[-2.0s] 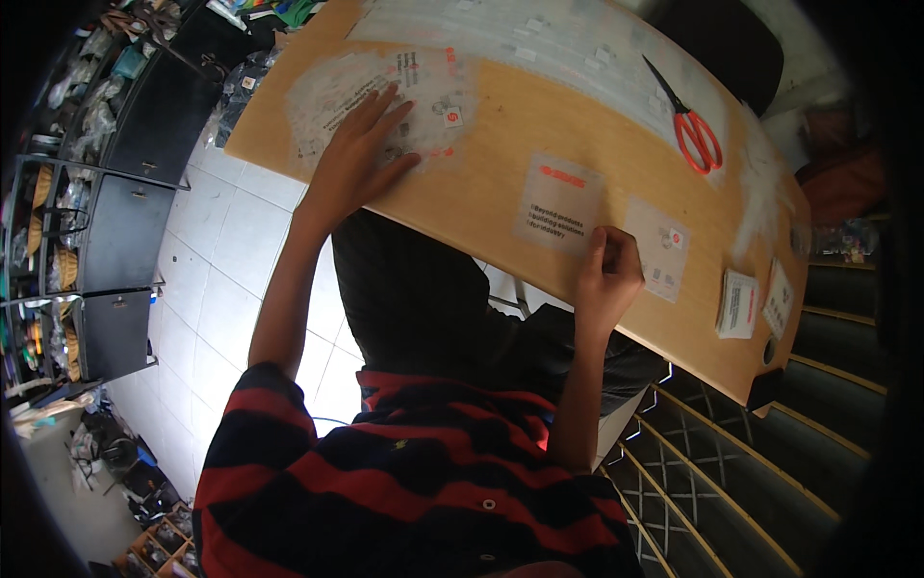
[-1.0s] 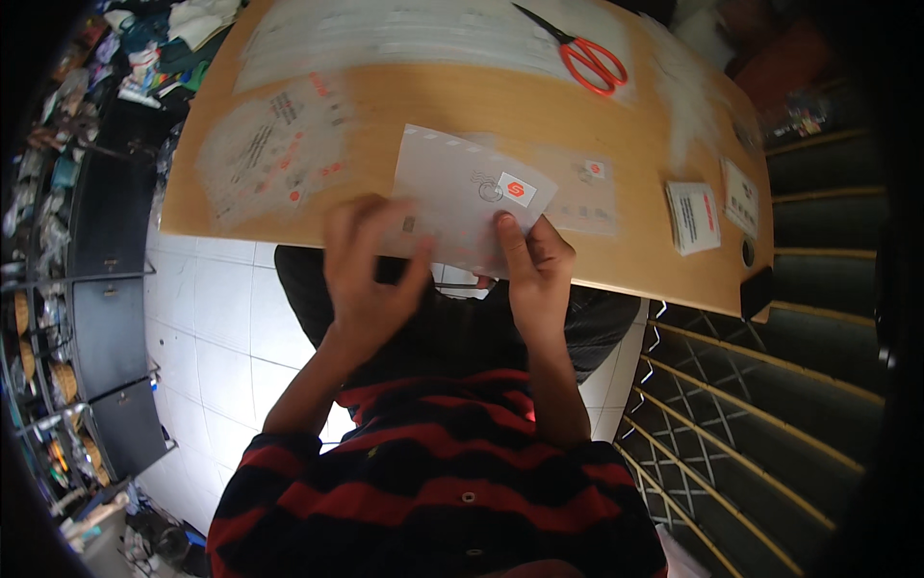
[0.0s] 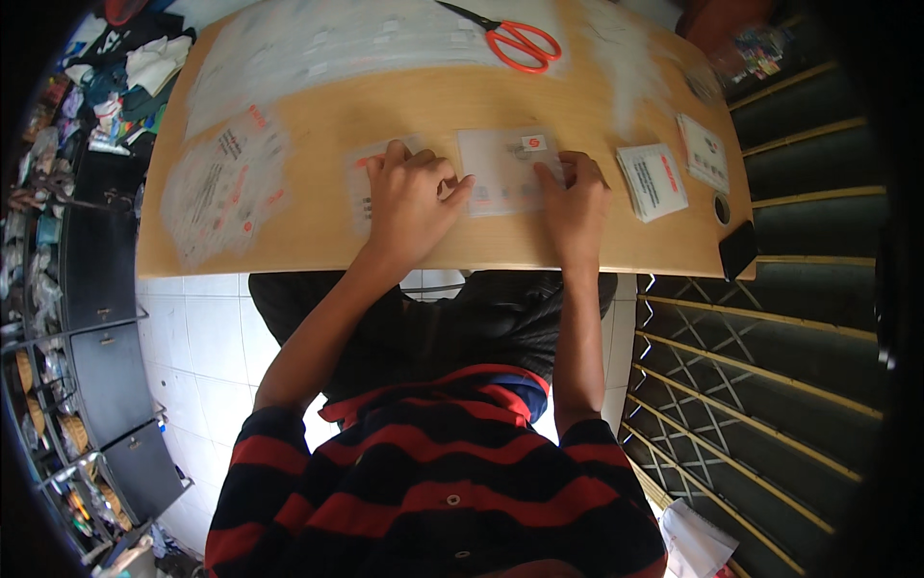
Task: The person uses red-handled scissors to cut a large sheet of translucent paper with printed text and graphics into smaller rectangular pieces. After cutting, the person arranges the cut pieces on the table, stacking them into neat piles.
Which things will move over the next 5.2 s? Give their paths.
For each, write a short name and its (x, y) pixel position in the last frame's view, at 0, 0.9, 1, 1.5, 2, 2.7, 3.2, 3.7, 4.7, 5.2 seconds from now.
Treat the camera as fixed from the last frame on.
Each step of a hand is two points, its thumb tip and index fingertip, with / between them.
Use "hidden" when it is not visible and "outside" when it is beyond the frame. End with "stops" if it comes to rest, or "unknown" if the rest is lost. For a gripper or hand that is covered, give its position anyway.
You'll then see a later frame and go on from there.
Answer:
translucent sheet with red stamp graphic: hidden hidden hidden (237, 201) (336, 209) (505, 191) (520, 169) (504, 171) stops
translucent sheet with red logo and text: hidden hidden hidden hidden hidden hidden hidden hidden (196, 210) (332, 242)
left hand: (460, 185)/(446, 188) (239, 185)/(232, 179) (219, 183)/(214, 180) (262, 197)/(255, 206) (383, 282)/(381, 270) (462, 157)/(461, 150) (484, 140)/(479, 127) (287, 169)/(259, 134) (184, 203)/(180, 194) (317, 218)/(312, 209)
right hand: (544, 169)/(563, 162) (587, 169)/(591, 169) (586, 171)/(589, 171) (450, 208)/(455, 210) (384, 229)/(383, 204) (545, 220)/(541, 216) (559, 202)/(554, 207) (574, 203)/(565, 214) (552, 214)/(543, 223) (410, 250)/(406, 236)

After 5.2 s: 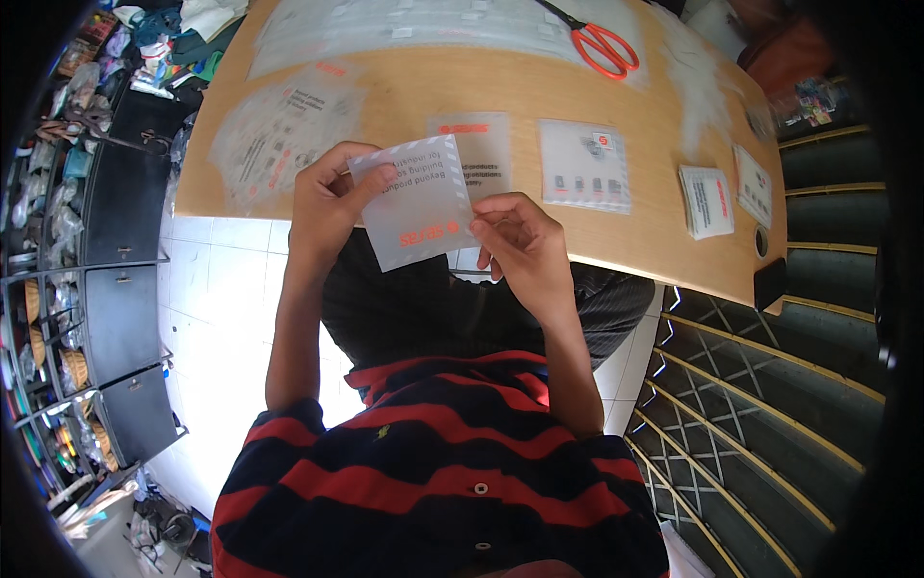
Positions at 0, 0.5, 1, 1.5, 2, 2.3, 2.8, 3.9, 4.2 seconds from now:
translucent sheet with red logo and text: (416, 201) (471, 237) (465, 173) (460, 156) stops
translucent sheet with red stamp graphic: hidden hidden hidden hidden hidden hidden (239, 162) (611, 176) (589, 162)
left hand: (391, 176)/(386, 167) (439, 219)/(431, 217) (429, 169)/(420, 184) (414, 160)/(392, 164) (316, 157)/(281, 117) (303, 147)/(282, 117) (251, 156)/(230, 139) (556, 151)/(543, 150) (530, 133)/(511, 124)
right hand: (481, 224)/(478, 210) (493, 181)/(488, 171) (502, 148)/(507, 147) (506, 122)/(521, 107) (508, 150)/(521, 133) (492, 164)/(503, 146) (464, 201)/(472, 187) (620, 140)/(620, 129) (607, 127)/(621, 114)

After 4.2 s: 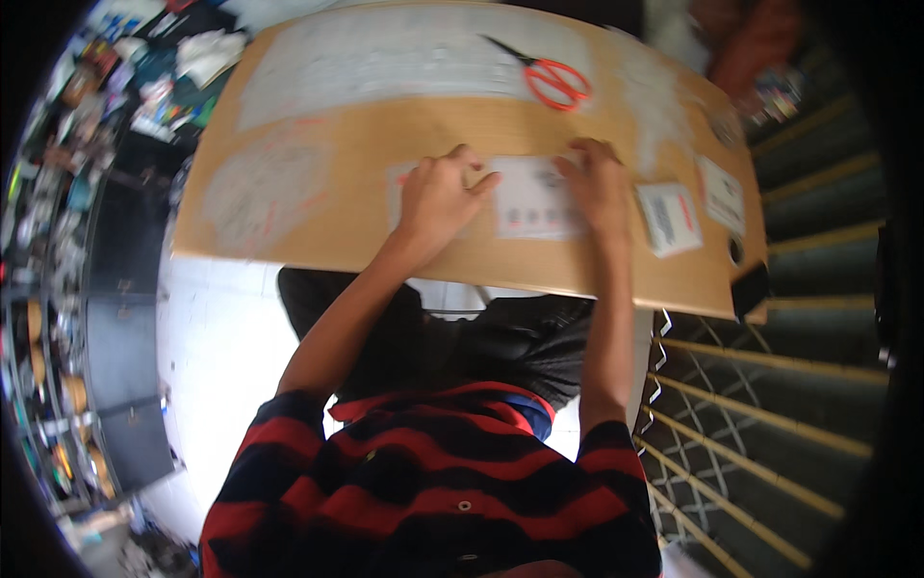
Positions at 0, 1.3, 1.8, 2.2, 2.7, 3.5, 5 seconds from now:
translucent sheet with red logo and text: hidden (307, 147) (394, 193) (408, 189) (421, 200) (414, 196) hidden
translucent sheet with red logo and text: hidden hidden (248, 216) (248, 216) (248, 216) (236, 215) (424, 199)
left hand: (488, 175)/(470, 168) (318, 162)/(322, 135) (396, 219)/(399, 184) (398, 184)/(398, 176) (407, 194)/(383, 179) (268, 225)/(242, 210) (401, 197)/(391, 177)
right hand: (565, 161)/(578, 146) (531, 174)/(537, 167) (415, 180)/(414, 193) (461, 188)/(468, 199) (469, 195)/(490, 207) (346, 241)/(369, 243) (448, 183)/(458, 140)

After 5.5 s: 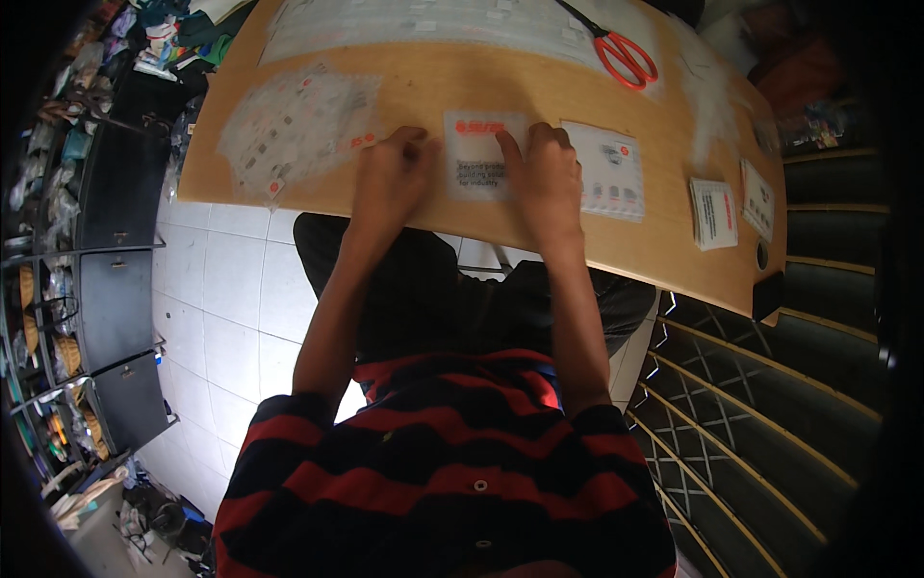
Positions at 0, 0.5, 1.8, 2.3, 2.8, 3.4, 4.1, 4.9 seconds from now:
translucent sheet with red stamp graphic: hidden hidden (484, 162) (597, 168) stops
translucent sheet with red stamp graphic: hidden hidden hidden hidden hidden hidden (266, 128) (417, 151)
translucent sheet with red logo and text: hidden hidden hidden hidden hidden hidden (282, 149) (402, 176)
left hand: (434, 144)/(423, 132) (428, 148)/(419, 134) (439, 174)/(431, 158) (566, 167)/(546, 164) (307, 143)/(278, 112) (281, 166)/(262, 132) (250, 186)/(247, 179) (362, 184)/(373, 173)
right hand: (506, 138)/(534, 134) (512, 141)/(530, 141) (523, 166)/(530, 173) (614, 165)/(639, 163) (627, 172)/(651, 160) (561, 176)/(583, 155) (450, 219)/(445, 198) (522, 162)/(514, 164)

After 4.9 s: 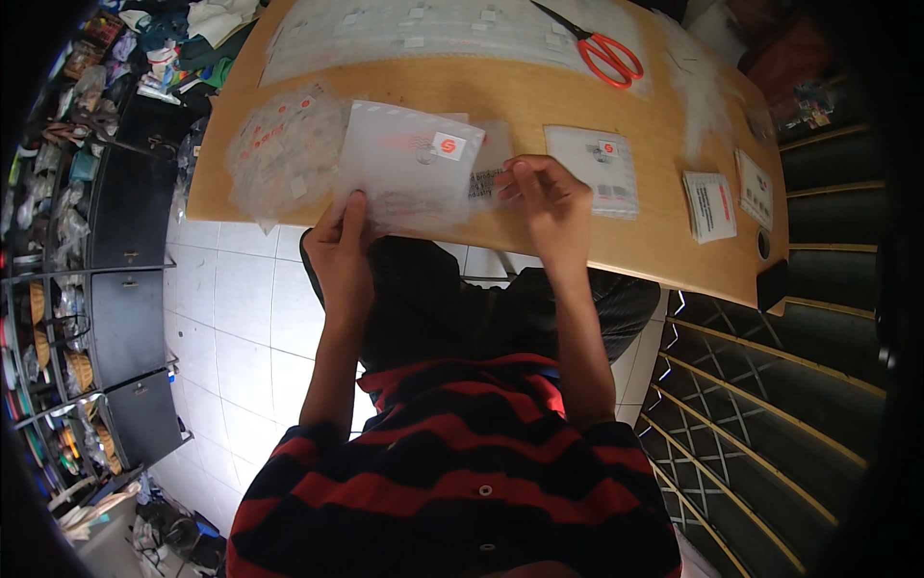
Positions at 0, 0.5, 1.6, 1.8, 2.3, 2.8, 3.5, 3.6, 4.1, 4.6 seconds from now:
translucent sheet with red stamp graphic: (411, 163) (447, 167) (589, 171) (585, 169) (596, 171) stops
translucent sheet with red logo and text: (399, 188) (424, 190) (470, 164) (465, 163) (478, 162) (478, 162) (478, 162) (478, 162) hidden hidden
translucent sheet with red logo and text: hidden hidden hidden hidden hidden (278, 181) (394, 194) (426, 216) (477, 167) (472, 169)
left hand: (361, 198)/(372, 187) (414, 216)/(405, 191) (456, 184)/(437, 147) (471, 188)/(444, 145) (338, 196)/(315, 164) (281, 212)/(270, 196) (361, 210)/(358, 193) (392, 209)/(391, 198) (453, 159)/(442, 135) (439, 163)/(422, 141)
right hand: (512, 168)/(505, 170) (499, 150)/(502, 143) (612, 148)/(626, 151) (613, 147)/(629, 141) (633, 147)/(642, 139) (617, 149)/(623, 141) (438, 222)/(437, 206) (451, 218)/(453, 214) (501, 168)/(526, 178) (495, 159)/(526, 163)

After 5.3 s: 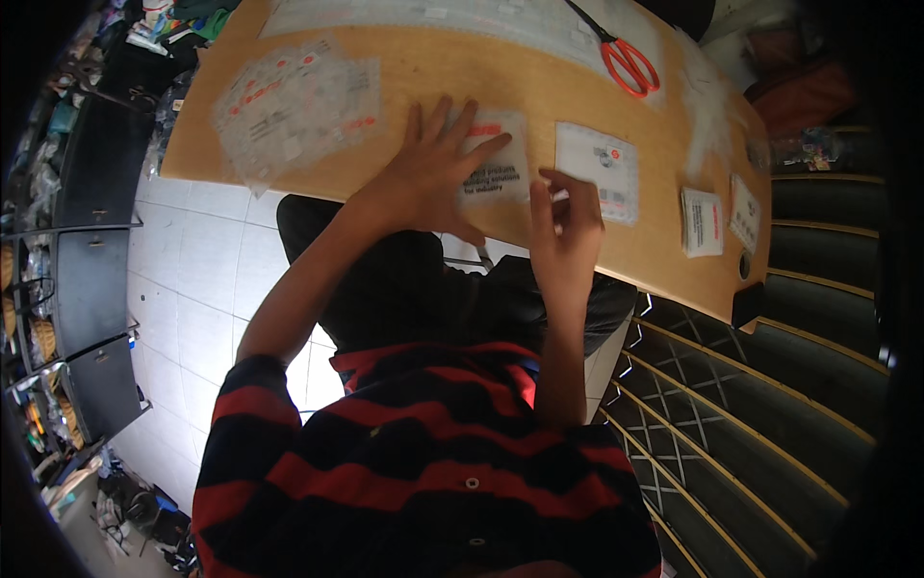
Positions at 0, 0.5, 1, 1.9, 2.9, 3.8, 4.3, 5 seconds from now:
stack of translucent sheets with red logo and text: (491, 159) (485, 235) (485, 107) (487, 101) (479, 96) (465, 115) (461, 118) (469, 115)
left hand: (471, 218)/(505, 134) (448, 285)/(496, 214) (483, 124)/(478, 101) (486, 114)/(486, 101) (450, 96)/(445, 86) (452, 99)/(457, 88) (450, 96)/(466, 61) (300, 190)/(289, 159)
right hand: (533, 190)/(541, 189) (510, 253)/(492, 244) (510, 135)/(515, 125) (498, 118)/(513, 100) (517, 103)/(530, 92) (593, 116)/(600, 119) (585, 124)/(588, 129) (591, 123)/(592, 129)

